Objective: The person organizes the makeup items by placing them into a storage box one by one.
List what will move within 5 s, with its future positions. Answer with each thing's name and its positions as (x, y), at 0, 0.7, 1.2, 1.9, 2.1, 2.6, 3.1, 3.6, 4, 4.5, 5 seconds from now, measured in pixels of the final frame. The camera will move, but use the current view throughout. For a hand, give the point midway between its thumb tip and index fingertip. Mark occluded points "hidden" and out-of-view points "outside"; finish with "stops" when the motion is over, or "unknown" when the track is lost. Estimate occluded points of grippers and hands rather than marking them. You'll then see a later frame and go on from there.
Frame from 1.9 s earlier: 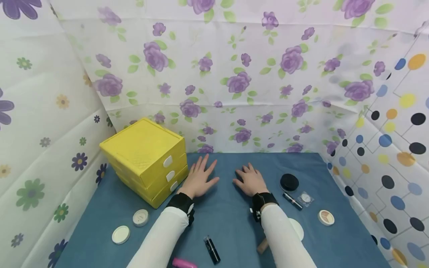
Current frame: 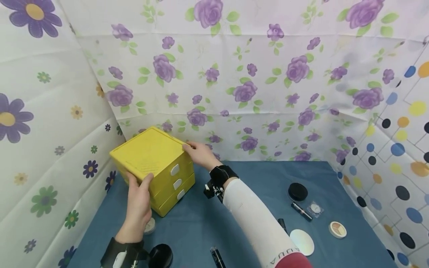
yellow three-drawer storage box: (155, 168) (167, 167) (187, 167) (212, 165) (215, 163) (214, 160) stops
left hand: (136, 171) (143, 166) (161, 162) (187, 156) (189, 153) stops
right hand: (182, 143) (195, 146) (215, 151) (237, 156) (240, 155) (239, 153) (244, 166) (214, 172) (212, 170) (212, 169) (212, 174)

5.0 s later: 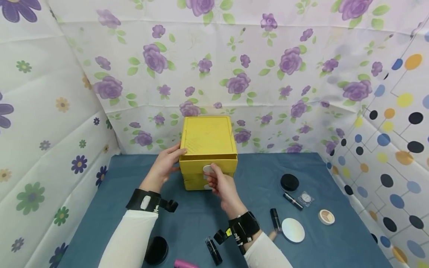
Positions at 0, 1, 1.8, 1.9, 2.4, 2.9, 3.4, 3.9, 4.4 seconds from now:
right hand: (206, 168) (207, 182) (207, 189) (207, 189) (206, 191) (206, 192) (206, 193) stops

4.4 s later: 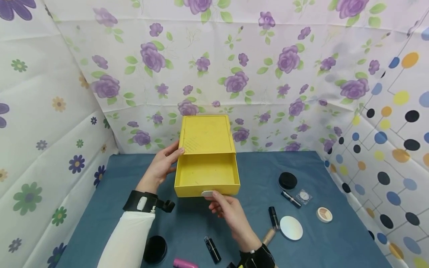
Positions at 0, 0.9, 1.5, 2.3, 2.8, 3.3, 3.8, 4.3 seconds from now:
round jar with black lid: (288, 180) (288, 180) (288, 180) (287, 177) (285, 178) (287, 173) (281, 163) (272, 159)
right hand: (207, 193) (221, 198) (261, 183) (278, 174) (277, 175) (279, 169) (271, 159) (261, 156)

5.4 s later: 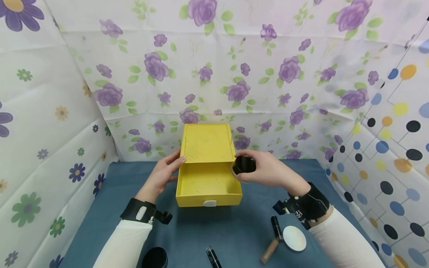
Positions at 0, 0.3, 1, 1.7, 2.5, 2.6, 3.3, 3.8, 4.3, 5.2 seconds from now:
round jar with black lid: (244, 166) (228, 173) (225, 179) (225, 184) (225, 185) stops
right hand: (233, 166) (220, 174) (217, 180) (221, 186) (221, 188) (221, 189) (220, 175) (246, 175) (267, 188) (290, 229)

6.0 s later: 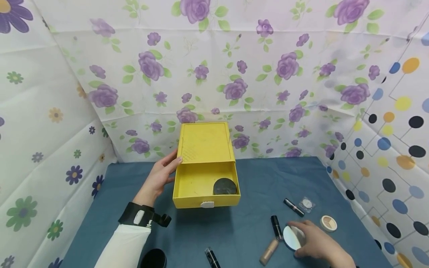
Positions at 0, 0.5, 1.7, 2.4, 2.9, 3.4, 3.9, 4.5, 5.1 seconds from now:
round compact with shiny white lid: (294, 237) (294, 237) (295, 235) (296, 234) (297, 233) (297, 233) (296, 228) (290, 214) (267, 193)
right hand: (286, 236) (285, 236) (286, 234) (287, 234) (287, 233) (286, 232) (285, 225) (278, 212) (257, 191)

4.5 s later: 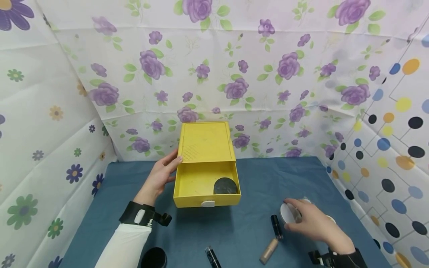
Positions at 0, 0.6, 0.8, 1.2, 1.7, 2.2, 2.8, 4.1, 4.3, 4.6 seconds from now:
round compact with shiny white lid: (290, 214) (267, 192) (262, 187) (253, 179) (223, 173) (193, 180) (189, 186) (190, 190) stops
right hand: (278, 211) (257, 191) (251, 185) (244, 176) (215, 174) (186, 182) (182, 186) (209, 150) (227, 136) (233, 141)

